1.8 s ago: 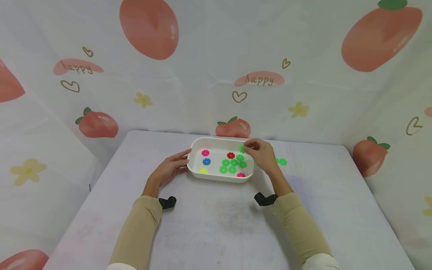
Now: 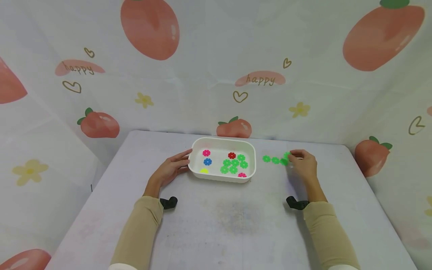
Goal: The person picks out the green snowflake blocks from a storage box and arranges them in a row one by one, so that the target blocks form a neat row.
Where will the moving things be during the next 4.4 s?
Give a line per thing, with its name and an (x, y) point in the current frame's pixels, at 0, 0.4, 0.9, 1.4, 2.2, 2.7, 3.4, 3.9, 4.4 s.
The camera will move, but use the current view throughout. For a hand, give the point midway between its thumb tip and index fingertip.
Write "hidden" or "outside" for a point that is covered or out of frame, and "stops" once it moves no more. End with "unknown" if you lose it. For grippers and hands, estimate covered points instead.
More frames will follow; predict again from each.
right hand: (289, 153) (295, 157) (294, 160) (294, 150) (276, 143) (264, 143) (246, 146) (232, 151) (220, 151)

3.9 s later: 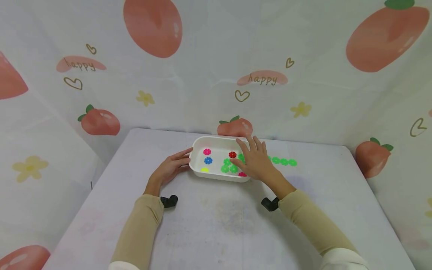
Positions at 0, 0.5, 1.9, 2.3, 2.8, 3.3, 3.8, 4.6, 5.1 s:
green snowflake block: (227, 162) hidden (220, 161) (220, 162) (219, 158) (221, 154) (231, 152) (251, 152) (260, 155)
right hand: (233, 150) (221, 150) (213, 159) (214, 161) (214, 158) (217, 151) (227, 148) (250, 146) (260, 150)

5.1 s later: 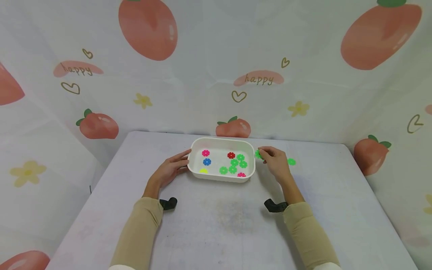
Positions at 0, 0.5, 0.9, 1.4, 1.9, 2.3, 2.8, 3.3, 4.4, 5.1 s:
green snowflake block: (259, 154) (269, 156) (279, 157) (294, 157) (301, 161) (299, 162) hidden hidden (300, 163) (300, 163)
right hand: (258, 150) (269, 153) (280, 155) (296, 156) (304, 160) (302, 160) (301, 153) (288, 149) (258, 147) (239, 150)

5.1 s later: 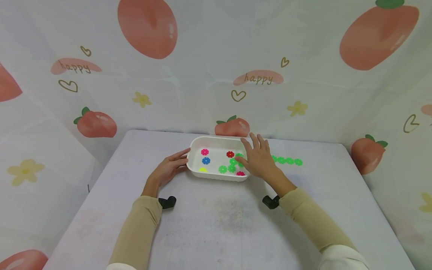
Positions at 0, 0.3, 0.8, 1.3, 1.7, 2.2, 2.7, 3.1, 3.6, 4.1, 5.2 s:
green snowflake block: (223, 169) (223, 169) (223, 169) (223, 169) (223, 168) (220, 164) (220, 155) (227, 147) (239, 145) (253, 145) (283, 151)
right hand: (238, 149) (229, 152) (219, 158) (219, 166) (220, 170) (218, 165) (219, 154) (226, 147) (238, 144) (253, 144) (285, 149)

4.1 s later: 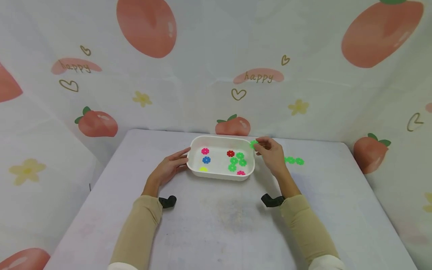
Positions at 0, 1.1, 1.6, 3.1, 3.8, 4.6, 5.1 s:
green snowflake block: (254, 145) (284, 150) (294, 154) (307, 162) stops
right hand: (253, 143) (285, 149) (298, 152) (312, 156) (292, 145) (273, 144) (259, 147)

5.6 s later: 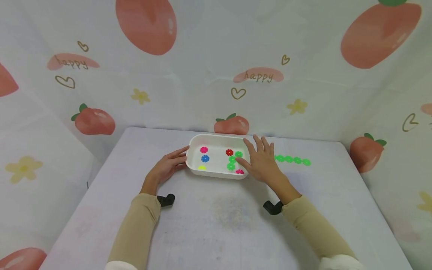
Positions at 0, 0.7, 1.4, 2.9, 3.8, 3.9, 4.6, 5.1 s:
green snowflake block: (232, 159) hidden hidden (216, 158) (217, 159) (217, 159) (218, 154) (230, 151)
right hand: (240, 150) (217, 150) (210, 151) (211, 157) (211, 161) (211, 161) (215, 154) (228, 150)

